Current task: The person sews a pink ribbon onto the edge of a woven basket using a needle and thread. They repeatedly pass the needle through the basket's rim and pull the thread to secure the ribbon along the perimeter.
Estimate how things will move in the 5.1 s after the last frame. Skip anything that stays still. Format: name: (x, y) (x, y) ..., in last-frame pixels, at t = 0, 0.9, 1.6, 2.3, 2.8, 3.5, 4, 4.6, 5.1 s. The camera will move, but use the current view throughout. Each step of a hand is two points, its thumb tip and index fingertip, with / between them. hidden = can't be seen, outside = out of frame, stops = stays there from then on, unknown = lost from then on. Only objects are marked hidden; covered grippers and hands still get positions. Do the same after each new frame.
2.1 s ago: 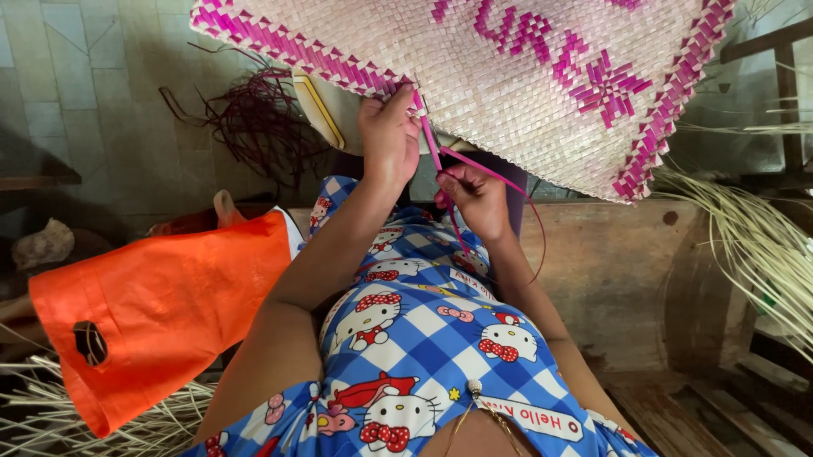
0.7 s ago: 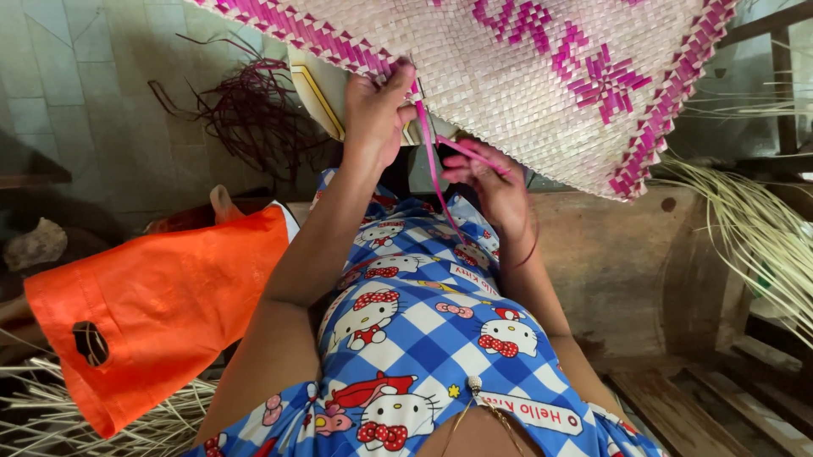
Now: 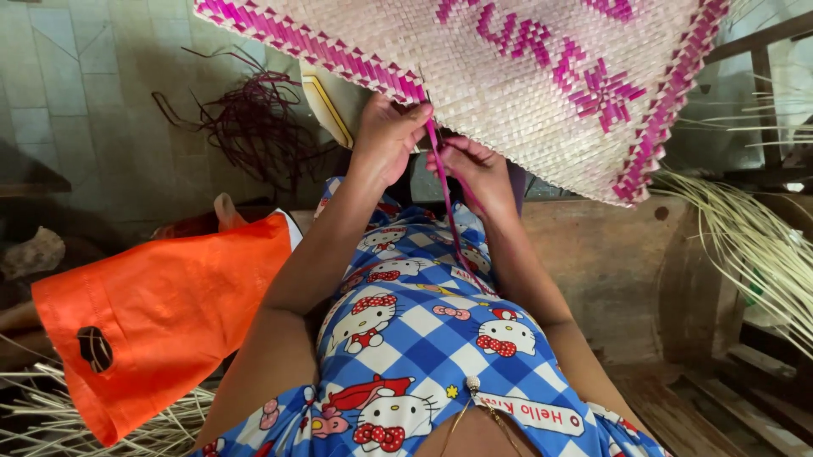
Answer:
woven straw mat with pink lettering: (521, 66) (522, 59) (526, 65) (504, 87) (511, 78) (512, 85) (504, 77) stops
pink ribbon strip: (441, 168) (445, 161) (448, 165) (439, 163) (430, 150) (437, 147) (438, 156) (449, 147) (449, 147)
metal needle: (427, 99) (425, 76) (420, 84) stops
left hand: (425, 109)/(413, 91) (419, 98)/(417, 90) (428, 109)/(421, 97) (378, 152)/(376, 128) (392, 131)/(385, 113) (397, 130)/(388, 122) (338, 123)/(319, 96) (405, 226)/(388, 171) (421, 253)/(421, 250)
right hand: (445, 150)/(442, 140) (444, 142)/(442, 139) (441, 158)/(443, 161) (458, 185)/(463, 177) (437, 156)/(436, 150) (447, 149)/(447, 146) (456, 153)/(454, 145) (367, 271)/(349, 213) (404, 251)/(396, 227)

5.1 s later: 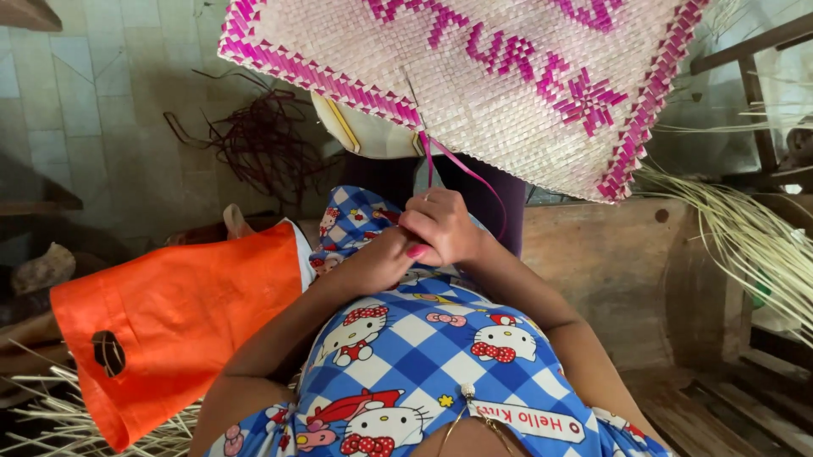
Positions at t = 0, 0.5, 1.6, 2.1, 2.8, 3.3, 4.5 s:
woven straw mat with pink lettering: (500, 79) (500, 79) (500, 79) (500, 79) (500, 79) (500, 79) (481, 79)
left hand: (429, 251)/(428, 248) (406, 153)/(439, 141) (359, 189)/(344, 170) (393, 183)/(360, 150) (371, 231)/(351, 196) (367, 163)/(357, 168) (380, 112)/(372, 108)
right hand: (410, 252)/(402, 227) (477, 157)/(463, 141) (565, 219)/(535, 227) (476, 198)/(499, 194) (484, 239)/(510, 234) (491, 193)/(502, 206) (480, 214)/(474, 207)

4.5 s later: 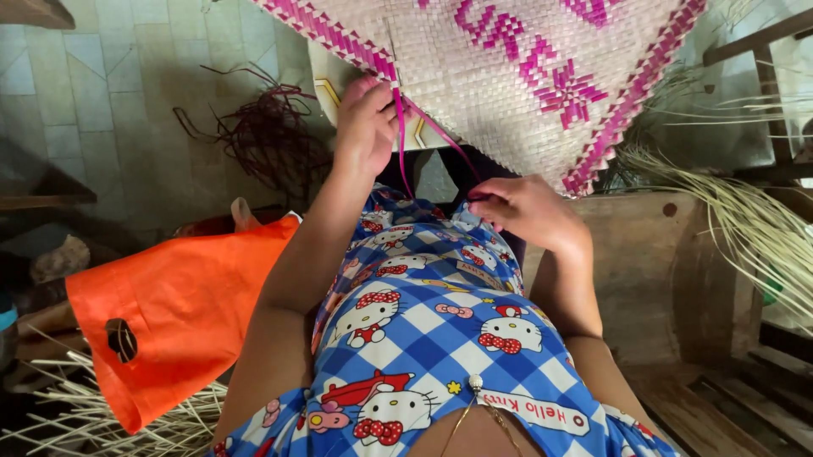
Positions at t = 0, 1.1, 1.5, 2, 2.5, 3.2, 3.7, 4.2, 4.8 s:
pink ribbon strip: (429, 124) (415, 103) (387, 97) (390, 91) (392, 86) (391, 68) (392, 75) (394, 59) (391, 46)
metal needle: (393, 51) (392, 43) (393, 34) (391, 25) hidden hidden hidden hidden (445, 38)
left hand: (386, 85)/(379, 80) (419, 97)/(402, 64) (410, 76)/(405, 82) (399, 67)/(404, 87) (402, 73)/(402, 93) (407, 81)/(405, 96) (406, 90)/(392, 98) (406, 99)/(400, 102) (401, 94)/(382, 102)
right hand: (473, 202)/(468, 195) (397, 27)/(401, 32) (397, 26)/(399, 27) outside/(395, 6) outside (399, 26)/(395, 38) (403, 21)/(407, 31) outside (415, 22)/(421, 20)

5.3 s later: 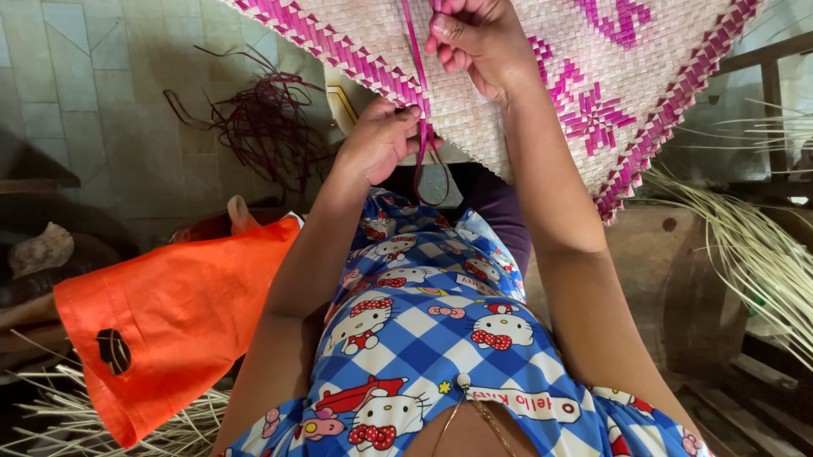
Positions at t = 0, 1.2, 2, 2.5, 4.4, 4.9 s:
metal needle: hidden (428, 70) (430, 87) (432, 94) (432, 82) (432, 82)
left hand: (418, 107)/(393, 115) (417, 112)/(398, 119) (420, 115)/(402, 123) (419, 112)/(409, 122) (416, 116)/(391, 124) (412, 122)/(411, 128)
right hand: (429, 24)/(433, 22) (418, 22)/(421, 35) (414, 50)/(421, 52) (416, 53)/(424, 56) (419, 40)/(418, 42) unknown

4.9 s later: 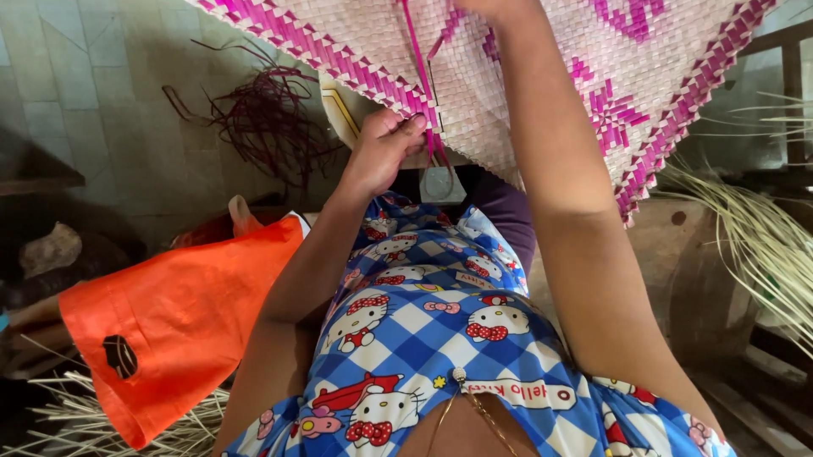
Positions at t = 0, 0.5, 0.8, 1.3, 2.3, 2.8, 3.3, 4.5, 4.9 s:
left hand: (416, 122)/(415, 127) (426, 110)/(418, 121) (428, 102)/(423, 105) (426, 106)/(430, 94) (420, 116)/(409, 111) (420, 115)/(409, 112) (429, 117)/(423, 114) (419, 115)/(418, 119) (419, 107)/(421, 106)

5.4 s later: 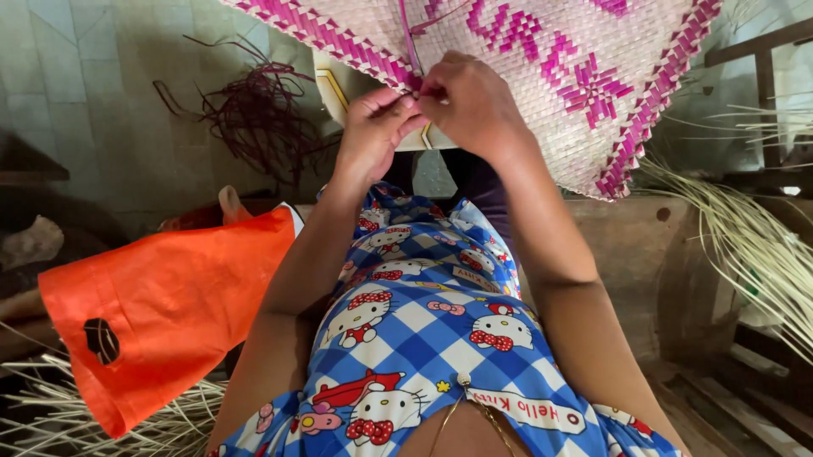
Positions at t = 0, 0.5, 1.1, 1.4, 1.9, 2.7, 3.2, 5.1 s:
woven straw mat with pink lettering: (516, 56) (502, 65) (504, 62) (503, 63) (507, 57) (500, 63) (502, 62) (497, 55)
pink ribbon strip: (414, 61) (412, 71) (414, 65) (409, 64) (405, 51) (397, 56) (395, 53) (387, 47)
right hand: (422, 101)/(428, 108) (420, 117)/(418, 118) (420, 130)/(420, 126) (422, 133)/(418, 122) (437, 31)/outside (385, 28)/(389, 22) (376, 2)/(402, 14) outside

